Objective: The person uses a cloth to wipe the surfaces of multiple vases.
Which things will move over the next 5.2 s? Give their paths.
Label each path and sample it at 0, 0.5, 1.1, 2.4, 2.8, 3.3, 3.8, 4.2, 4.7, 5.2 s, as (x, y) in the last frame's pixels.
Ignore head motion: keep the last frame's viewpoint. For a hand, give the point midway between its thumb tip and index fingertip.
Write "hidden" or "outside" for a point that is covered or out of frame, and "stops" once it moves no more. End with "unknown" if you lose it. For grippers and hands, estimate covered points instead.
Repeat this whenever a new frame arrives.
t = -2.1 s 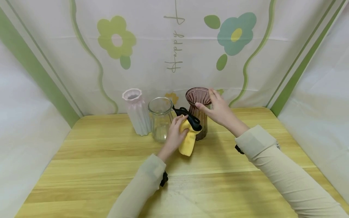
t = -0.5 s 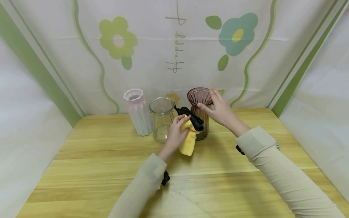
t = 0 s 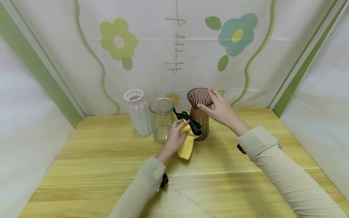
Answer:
yellow cloth with black trim: (188, 136) (189, 131) (190, 124) (187, 136) (191, 128) (190, 130) (187, 135) (189, 129) (191, 130) (187, 136)
left hand: (189, 127) (190, 120) (189, 114) (188, 126) (190, 117) (191, 121) (189, 125) (189, 118) (192, 120) (188, 126)

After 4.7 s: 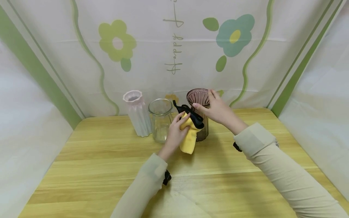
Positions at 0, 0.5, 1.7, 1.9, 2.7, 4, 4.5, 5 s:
yellow cloth with black trim: (190, 130) (185, 136) (188, 134) (187, 135) (186, 133) (186, 138) (188, 129) (186, 135)
left hand: (190, 120) (187, 126) (188, 123) (188, 126) (187, 123) (187, 128) (188, 119) (187, 125)

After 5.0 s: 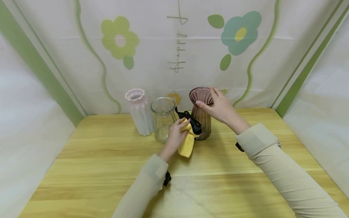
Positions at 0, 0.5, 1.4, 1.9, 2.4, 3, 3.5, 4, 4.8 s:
yellow cloth with black trim: (189, 135) (188, 139) (192, 127) (188, 138) (190, 135) (191, 134) (189, 139) (192, 130) (192, 131)

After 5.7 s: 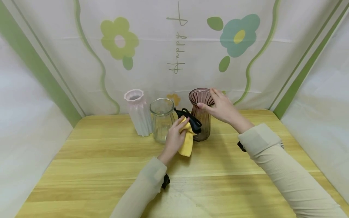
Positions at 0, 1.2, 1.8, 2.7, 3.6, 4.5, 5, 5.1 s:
yellow cloth with black trim: (188, 134) (185, 136) (188, 131) (185, 137) (192, 128) (188, 136) (190, 128) (191, 127)
left hand: (188, 123) (187, 127) (189, 121) (188, 128) (193, 118) (190, 128) (191, 118) (191, 118)

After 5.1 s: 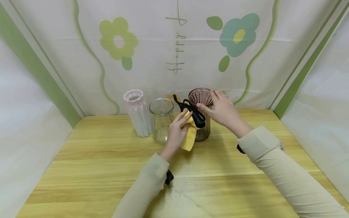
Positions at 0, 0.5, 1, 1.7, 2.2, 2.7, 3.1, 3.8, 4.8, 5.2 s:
yellow cloth with black trim: (191, 127) (187, 137) (187, 135) (187, 131) (185, 136) (190, 126) (191, 131) (189, 133) (191, 130) (188, 135)
left hand: (191, 118) (189, 128) (188, 125) (189, 122) (188, 127) (190, 116) (192, 123) (190, 125) (193, 122) (191, 127)

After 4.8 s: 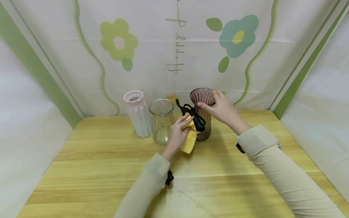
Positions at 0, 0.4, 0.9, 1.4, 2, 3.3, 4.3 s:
yellow cloth with black trim: (191, 130) (188, 135) (187, 136) (183, 138) (176, 139) (126, 141) (131, 142)
left hand: (192, 122) (190, 128) (190, 127) (187, 129) (178, 129) (123, 131) (129, 132)

